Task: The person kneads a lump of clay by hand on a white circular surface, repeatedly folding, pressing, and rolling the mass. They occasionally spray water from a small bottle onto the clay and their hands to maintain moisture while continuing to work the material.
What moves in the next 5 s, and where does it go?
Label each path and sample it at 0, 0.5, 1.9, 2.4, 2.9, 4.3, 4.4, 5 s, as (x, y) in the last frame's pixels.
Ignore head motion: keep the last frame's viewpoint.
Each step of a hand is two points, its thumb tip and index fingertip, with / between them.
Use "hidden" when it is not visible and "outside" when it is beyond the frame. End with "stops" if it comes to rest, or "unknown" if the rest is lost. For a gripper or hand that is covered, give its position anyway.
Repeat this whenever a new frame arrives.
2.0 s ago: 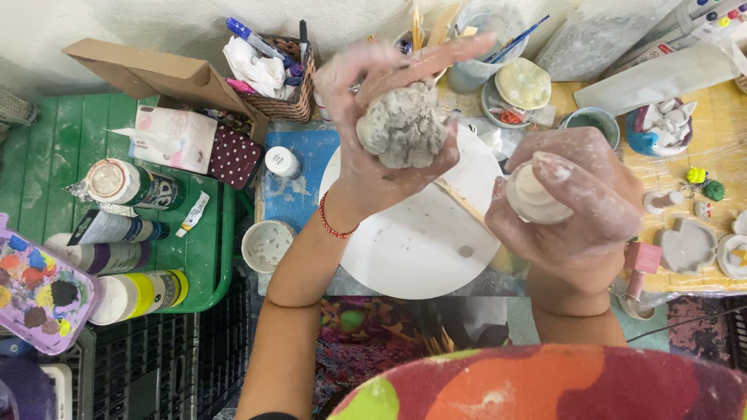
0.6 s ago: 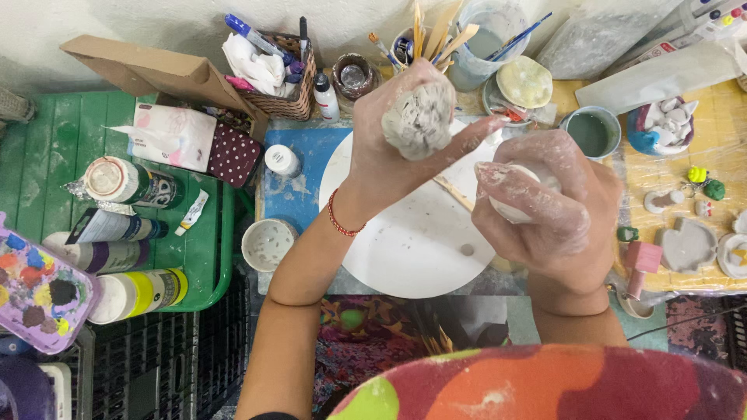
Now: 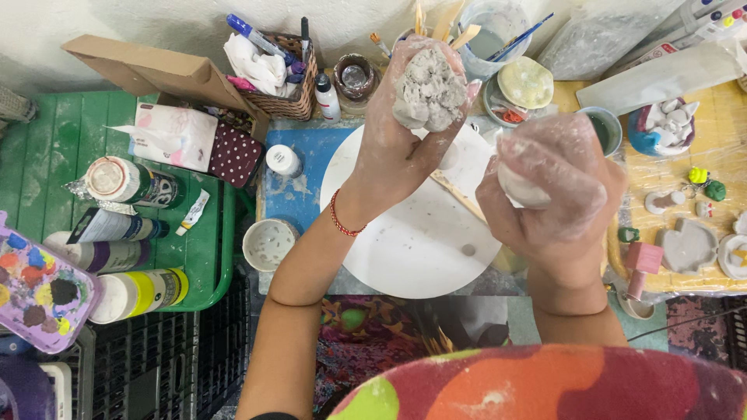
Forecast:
lump of gray clay: (430, 89) (404, 68) (415, 146) (421, 154) (416, 155) (410, 46) (408, 40) (422, 79)
small clear spray bottle: (524, 184) (548, 183) (514, 196) (519, 198) (512, 210) (498, 149) (442, 179) (436, 218)
left hand: (471, 102)/(456, 81) (464, 104)/(443, 54) (490, 106)/(443, 104) (456, 100)/(427, 123) (459, 122)/(423, 127) (438, 71)/(403, 37) (431, 66)/(402, 12) (448, 97)/(408, 66)
right hand: (489, 151)/(523, 148) (513, 153)/(556, 147) (474, 184)/(488, 168) (479, 174)/(497, 152) (482, 202)/(478, 171) (460, 158)/(484, 104) (437, 211)/(428, 164) (440, 251)/(405, 219)

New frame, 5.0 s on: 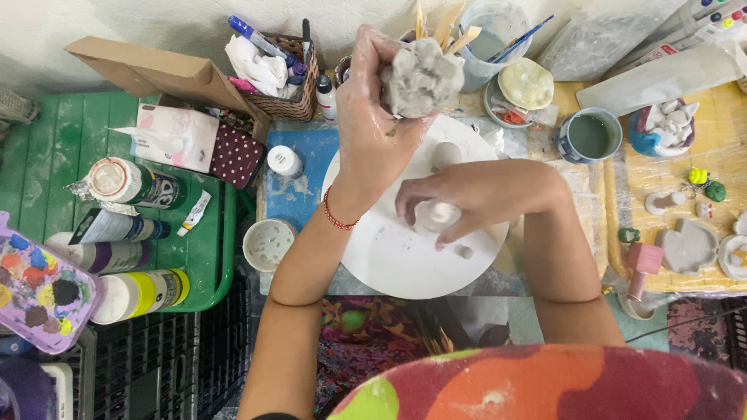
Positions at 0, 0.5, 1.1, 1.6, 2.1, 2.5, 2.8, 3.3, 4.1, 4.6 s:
lump of gray clay: (421, 78) (439, 101) (499, 129) (584, 100) (502, 91) (497, 95) (494, 102) (493, 121) (465, 135) (464, 123)
left hand: (447, 96)/(408, 65) (464, 118)/(413, 55) (469, 136)/(448, 38) (456, 141)/(438, 28) (451, 124)/(483, 58) (446, 107)/(469, 57) (445, 103)/(466, 58) (455, 152)/(488, 80) (442, 113)/(442, 81) (445, 106)/(444, 82)
right hand: (440, 250)/(405, 218) (464, 175)/(493, 75) (442, 132)/(463, 91) (544, 119)/(589, 59) (499, 114)/(531, 65) (483, 118)/(535, 74) (469, 137)/(524, 80) (480, 150)/(506, 81) (496, 127)/(487, 118) (487, 82)/(482, 81)

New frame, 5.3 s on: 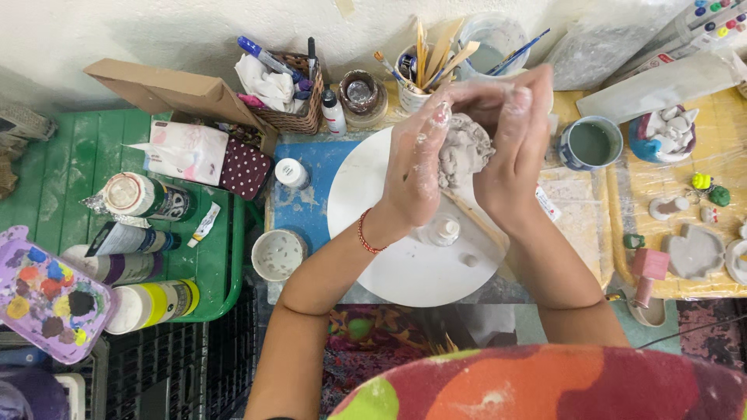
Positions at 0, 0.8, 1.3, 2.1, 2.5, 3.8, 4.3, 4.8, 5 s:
lump of gray clay: (463, 149) (485, 157) (493, 153) (492, 174) (490, 180) (408, 149) (440, 159) (580, 125) (567, 153)
left hand: (433, 118)/(486, 102) (456, 139)/(497, 86) (516, 192)/(476, 121) (477, 192)/(479, 144) (467, 198)/(478, 150) (368, 76)/(377, 139) (345, 105)/(387, 34) (381, 98)/(396, 39) (422, 90)/(447, 36)
right hand: (522, 103)/(489, 107) (485, 174)/(509, 123) (511, 176)/(535, 111) (496, 186)/(487, 149) (508, 193)/(474, 154) (423, 216)/(474, 113) (393, 200)/(416, 130) (732, 96)/(599, 144) (660, 144)/(551, 162)

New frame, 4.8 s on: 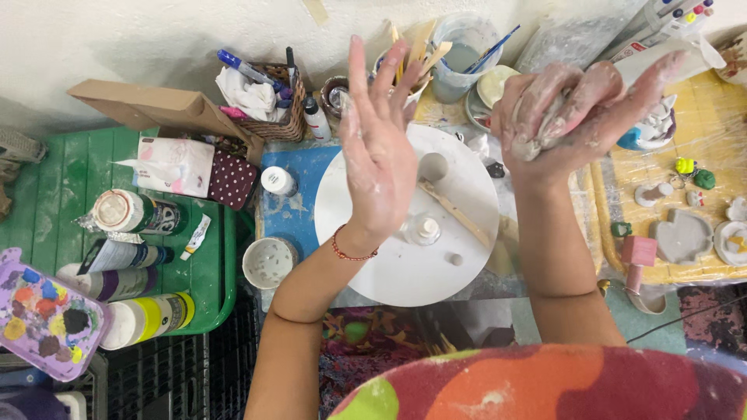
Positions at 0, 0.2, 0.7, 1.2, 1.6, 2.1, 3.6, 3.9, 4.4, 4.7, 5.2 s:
lump of gray clay: (549, 123) (535, 151) (390, 155) (434, 143) (498, 119) (505, 121) (389, 163) (385, 159) (423, 145) (438, 162) (504, 101)
left hand: (349, 108)/(363, 50) (388, 98)/(412, 44) (357, 90)/(394, 123) (311, 134)/(335, 46) (286, 105)/(339, 32) (341, 92)/(377, 34) (374, 110)/(413, 154) (369, 105)/(396, 160) (336, 157)/(345, 45) (362, 164)/(363, 55) (367, 112)/(413, 66)
right hand: (688, 86)/(567, 139) (620, 137)/(522, 160) (433, 217)/(434, 112) (398, 186)/(427, 94) (467, 114)/(491, 83) (498, 114)/(535, 80) (403, 219)/(401, 97) (389, 224)/(393, 96) (410, 185)/(405, 98) (406, 204)/(426, 117) (551, 108)/(476, 76)

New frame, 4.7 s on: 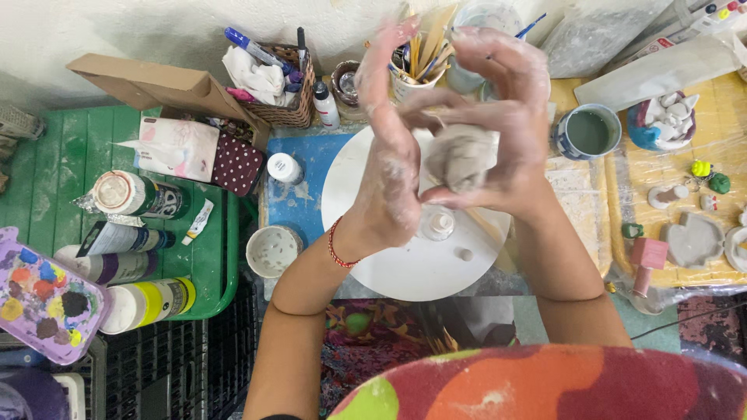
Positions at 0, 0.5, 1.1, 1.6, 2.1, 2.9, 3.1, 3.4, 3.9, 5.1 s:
lump of gray clay: (462, 156) (537, 94) (535, 130) (503, 133) (520, 146) (511, 148) (522, 155) (460, 148) (403, 135) (460, 141)
left hand: (386, 156)/(389, 38) (392, 101)/(440, 53) (395, 97)/(437, 53) (422, 112)/(455, 57) (427, 109)/(460, 60) (405, 105)/(462, 57) (427, 123)/(471, 64) (409, 132)/(459, 58) (369, 66)/(404, 128) (379, 108)/(389, 35)
right hand: (425, 200)/(453, 108) (593, 104)/(506, 66) (529, 143)/(516, 110) (559, 126)/(485, 109) (531, 145)/(521, 120) (519, 142)/(540, 108) (529, 155)/(553, 123) (477, 167)/(506, 92) (498, 155)/(523, 30) (451, 180)/(455, 106)

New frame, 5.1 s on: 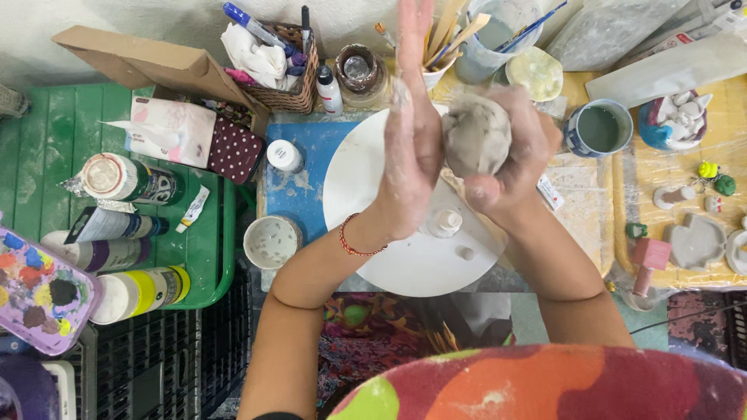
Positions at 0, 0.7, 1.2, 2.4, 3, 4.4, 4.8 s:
lump of gray clay: (476, 136) (527, 129) (534, 139) (481, 159) (491, 148) (490, 158) (516, 154)
left hand: (395, 98)/(406, 18) (453, 122)/(490, 42) (534, 216)/(546, 86) (516, 177)/(532, 130) (504, 212)/(533, 90) (416, 223)/(529, 39) (479, 140)/(542, 64)
right hand: (467, 178)/(470, 98) (541, 122)/(518, 101) (561, 154)/(504, 98) (476, 191)/(476, 102) (510, 157)/(462, 131) (515, 164)/(474, 107) (498, 151)/(518, 117)

